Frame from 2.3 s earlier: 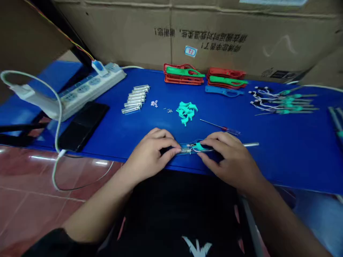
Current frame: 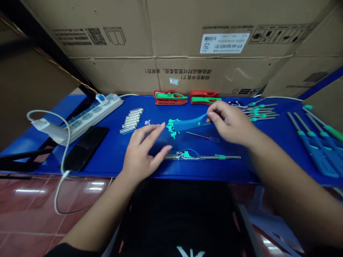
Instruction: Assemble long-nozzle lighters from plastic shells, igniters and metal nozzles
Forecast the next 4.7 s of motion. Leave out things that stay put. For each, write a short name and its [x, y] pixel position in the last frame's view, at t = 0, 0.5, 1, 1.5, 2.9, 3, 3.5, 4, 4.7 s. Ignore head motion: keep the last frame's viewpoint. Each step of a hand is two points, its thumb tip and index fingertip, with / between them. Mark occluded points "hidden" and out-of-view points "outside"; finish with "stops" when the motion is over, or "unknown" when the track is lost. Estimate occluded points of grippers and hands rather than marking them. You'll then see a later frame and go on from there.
blue plastic shell half: [190, 124] [183, 154] [179, 157] [179, 156] [181, 154] [181, 154] [182, 155] [182, 156] [184, 156]
left hand: [167, 147]/[166, 128] [176, 160]/[177, 150] [173, 164]/[175, 151] [173, 164]/[176, 151] [174, 160]/[176, 152] [174, 161]/[176, 152] [172, 163]/[178, 152] [173, 164]/[178, 152] [178, 162]/[186, 152]
right hand: [209, 116]/[207, 117] [189, 160]/[183, 147] [188, 162]/[184, 151] [187, 163]/[182, 152] [189, 157]/[184, 147] [190, 157]/[184, 146] [191, 159]/[184, 142] [190, 160]/[183, 150] [208, 157]/[203, 155]

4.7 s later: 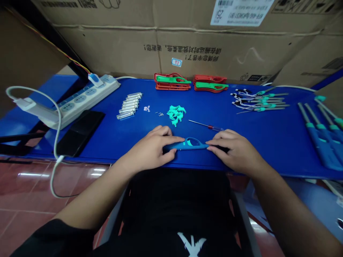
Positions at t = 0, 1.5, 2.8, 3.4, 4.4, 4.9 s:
blue long-nozzle lighter: [203, 146] [199, 153] [184, 115] [181, 114] [170, 122] [216, 154]
blue plastic shell half: [185, 145] [184, 152] [192, 134] [189, 135] [183, 145] [196, 179]
left hand: [179, 150]/[187, 141] [179, 154]/[189, 142] [194, 126]/[188, 126] [187, 125]/[183, 139] [179, 125]/[173, 140] [213, 153]/[202, 166]
right hand: [210, 147]/[205, 145] [201, 155]/[197, 154] [190, 146]/[187, 126] [187, 144]/[184, 128] [187, 159]/[188, 173] [211, 176]/[195, 179]

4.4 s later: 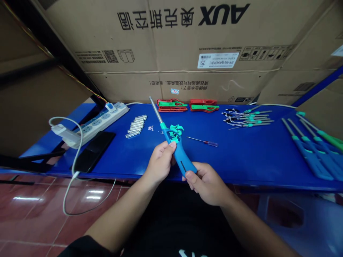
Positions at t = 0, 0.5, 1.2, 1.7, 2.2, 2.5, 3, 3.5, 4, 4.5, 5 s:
blue long-nozzle lighter: [170, 140] [207, 165] [208, 153] [207, 152] [207, 152] [206, 155] [206, 155] [205, 156] [206, 156] stops
blue plastic shell half: [181, 158] [192, 188] [192, 156] [189, 156] [189, 156] [188, 158] [188, 159] [189, 159] [190, 158] [194, 157] [193, 158]
small red-handled screwdriver: [203, 141] [203, 141] [203, 141] [203, 141] [203, 141] [203, 141] [203, 141] [203, 141] [203, 141] [204, 137] [188, 146]
tiny screw: hidden hidden [162, 132] [180, 141] [179, 152] [181, 156] [180, 159] [179, 160] [179, 159] hidden hidden
left hand: [177, 142]/[173, 155] [205, 164]/[197, 176] [160, 133]/[159, 133] [179, 139]/[177, 144] [179, 150]/[181, 155] [181, 165]/[180, 153] [182, 166]/[182, 155] stops
right hand: [185, 170]/[187, 184] [205, 185]/[191, 187] [192, 159]/[188, 153] [185, 148]/[182, 143] [183, 153]/[180, 153] [185, 157]/[182, 159] [184, 164]/[180, 162] [184, 166]/[179, 161] [186, 167]/[178, 162] [211, 140]/[213, 137] [195, 144]/[188, 143]

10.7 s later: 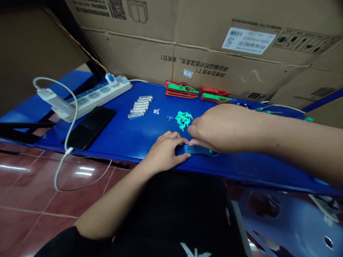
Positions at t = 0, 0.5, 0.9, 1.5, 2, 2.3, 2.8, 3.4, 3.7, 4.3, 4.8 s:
blue long-nozzle lighter: [216, 151] [215, 152] [215, 151] [222, 152] [215, 133] [209, 134] [203, 139] [215, 126] [223, 124] [300, 160] [309, 146]
blue plastic shell half: [200, 150] [199, 151] [197, 150] [208, 151] [202, 143] [200, 153] [203, 175] [223, 148] [230, 147] [309, 176] [313, 174]
small red-handled screwdriver: hidden hidden hidden [231, 124] [228, 130] stops
left hand: [189, 156]/[189, 145] [189, 156]/[188, 145] [188, 156]/[187, 149] [203, 159]/[202, 141] [199, 149]/[196, 143] [200, 160]/[196, 150] [203, 150]/[199, 149] [189, 144]/[185, 146] [190, 148]/[186, 150] [190, 150]/[188, 146] [197, 170]/[209, 163]
right hand: [193, 143]/[201, 138] [207, 143]/[196, 147] [196, 144]/[198, 144] [231, 125]/[232, 124] [251, 128]/[258, 153] [201, 147]/[204, 163] [204, 161]/[205, 165] [212, 147]/[212, 135] [219, 145]/[220, 134] [302, 171]/[303, 165] [297, 141]/[307, 138]

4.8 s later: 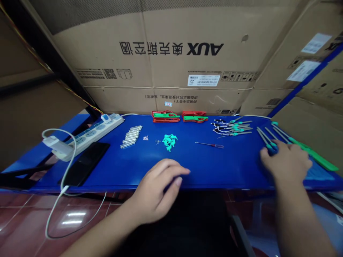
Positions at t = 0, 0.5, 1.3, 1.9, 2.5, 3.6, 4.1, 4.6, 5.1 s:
green plastic shell half: [166, 116] [166, 116] [167, 115] [179, 160] stops
metal nozzle with igniter wires: hidden hidden hidden hidden hidden [238, 133] [235, 135] [208, 135] [190, 145]
right hand: [263, 145]/[272, 141] [220, 115]/[219, 114] [218, 119]/[217, 119] [215, 119]/[213, 120] [214, 120]/[212, 122] [235, 135]/[233, 133] [227, 139]/[228, 136] [205, 137]/[202, 137] [189, 146]/[183, 142]

